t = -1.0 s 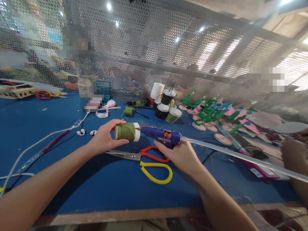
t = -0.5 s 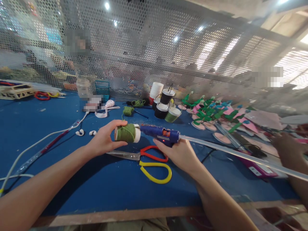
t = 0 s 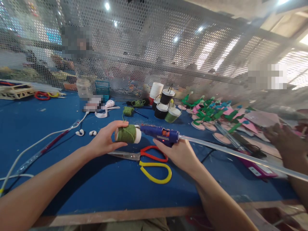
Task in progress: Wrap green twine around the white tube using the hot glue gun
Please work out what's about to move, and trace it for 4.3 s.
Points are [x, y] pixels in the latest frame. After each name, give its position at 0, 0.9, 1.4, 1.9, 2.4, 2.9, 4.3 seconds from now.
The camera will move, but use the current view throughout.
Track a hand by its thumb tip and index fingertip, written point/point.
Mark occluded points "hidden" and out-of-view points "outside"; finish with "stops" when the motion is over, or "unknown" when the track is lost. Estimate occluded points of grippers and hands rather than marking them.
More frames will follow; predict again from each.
white paper cup wrapped in green twine: [128, 134] [125, 130] [127, 133] [129, 135] [128, 133] [126, 130] [133, 140]
blue hot glue gun: [161, 133] [159, 137] [161, 134] [160, 131] [163, 123] [158, 125] hidden
left hand: [126, 142]/[128, 125] [126, 137]/[122, 122] [126, 141]/[126, 124] [126, 144]/[129, 126] [126, 141]/[127, 125] [126, 139]/[124, 121] [132, 149]/[132, 131]
right hand: [156, 139]/[153, 138] [154, 142]/[153, 144] [156, 139]/[151, 140] [155, 137]/[153, 138] [156, 131]/[160, 133] [156, 126]/[161, 133] [140, 127]/[140, 123]

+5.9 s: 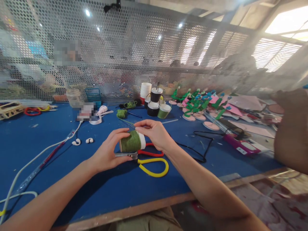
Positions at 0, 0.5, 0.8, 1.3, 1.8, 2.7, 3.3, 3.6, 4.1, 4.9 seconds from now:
white paper cup wrapped in green twine: [132, 142] [126, 144] [126, 146] [126, 147] [127, 149] [124, 145] [121, 142] [122, 143] [120, 141] [117, 139]
left hand: [131, 156]/[131, 136] [129, 148]/[127, 136] [129, 150]/[128, 138] [129, 152]/[128, 139] [130, 157]/[129, 135] [126, 152]/[125, 137] [124, 148]/[124, 135] [124, 149]/[124, 136] [122, 147]/[122, 135] [120, 144]/[118, 132]
right hand: [135, 129]/[135, 126] [131, 133]/[130, 132] [131, 135]/[130, 134] [130, 136]/[129, 135] [130, 139]/[128, 130] [151, 122]/[146, 121] [135, 131]/[137, 130] [131, 135]/[134, 133] [153, 124]/[156, 126] [141, 134]/[142, 135]

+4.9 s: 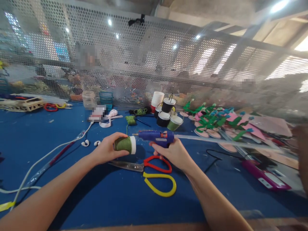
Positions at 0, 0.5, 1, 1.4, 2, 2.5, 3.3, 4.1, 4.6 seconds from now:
blue hot glue gun: [158, 137] [154, 141] [154, 143] stops
right hand: [151, 144]/[152, 145] [149, 148]/[156, 155] [150, 149]/[157, 156] [151, 149]/[157, 156] [151, 151]/[158, 157] [151, 147]/[158, 153] [152, 147]/[159, 153] [152, 148]/[160, 155] [152, 150]/[160, 156]

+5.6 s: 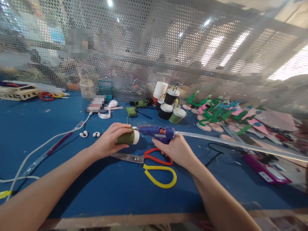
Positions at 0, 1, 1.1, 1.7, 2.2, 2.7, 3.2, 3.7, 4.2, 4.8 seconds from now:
white paper cup wrapped in green twine: [128, 137] [125, 133] [124, 132] [124, 133] [128, 136] [132, 141] [133, 143] [133, 146] [136, 147] [136, 145]
blue hot glue gun: [158, 133] [157, 135] [156, 136] [163, 124] [157, 127] [154, 128] [149, 130] stops
left hand: [128, 143]/[133, 132] [127, 139]/[127, 126] [127, 138]/[126, 125] [126, 140]/[127, 126] [128, 143]/[132, 132] [128, 148]/[138, 140] [135, 148]/[134, 134] [136, 151]/[136, 137] [138, 155]/[139, 138] [135, 154]/[138, 138]
right hand: [153, 139]/[160, 145] [152, 141]/[160, 149] [152, 142]/[159, 149] [156, 131]/[160, 134] [156, 130]/[160, 135] [132, 121]/[128, 135] [143, 117]/[145, 122] [144, 116]/[147, 123] [140, 118]/[143, 125] [134, 125]/[139, 130]

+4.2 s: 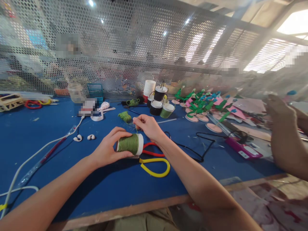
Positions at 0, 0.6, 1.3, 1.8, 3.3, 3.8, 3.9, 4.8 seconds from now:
white paper cup wrapped in green twine: [130, 145] [130, 143] [120, 131] [120, 132] [128, 144] stops
left hand: [133, 152]/[132, 136] [130, 151]/[132, 136] [123, 134]/[118, 124] [120, 128]/[121, 125] [128, 150]/[130, 134] stops
right hand: [131, 117]/[135, 124] [126, 124]/[132, 129] [133, 114]/[134, 127] [129, 133]/[129, 138] [136, 115]/[124, 126] [117, 110]/[115, 127] [121, 109]/[120, 123] [124, 103]/[125, 115]

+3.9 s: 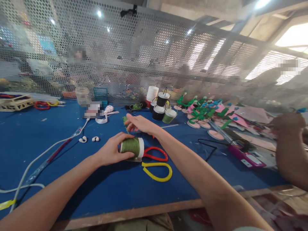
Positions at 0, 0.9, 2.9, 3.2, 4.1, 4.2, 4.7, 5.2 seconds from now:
white paper cup wrapped in green twine: [132, 148] [132, 146] [120, 161] [114, 160] [124, 139] [125, 139] [123, 136] [122, 135]
blue hot glue gun: [149, 130] [149, 130] [149, 130] [149, 130] [152, 132] [152, 131] hidden [140, 134]
small ball of green twine: [126, 120] [126, 120] [136, 105] [137, 107] [140, 113] stops
left hand: [133, 153]/[134, 139] [133, 152]/[134, 138] [112, 159]/[128, 149] [100, 154]/[124, 146] [126, 145]/[126, 131] [127, 146]/[127, 132] [124, 143]/[125, 129] [124, 141]/[123, 128]
right hand: [126, 112]/[125, 125] [129, 106]/[128, 118] [140, 100]/[140, 101] unknown

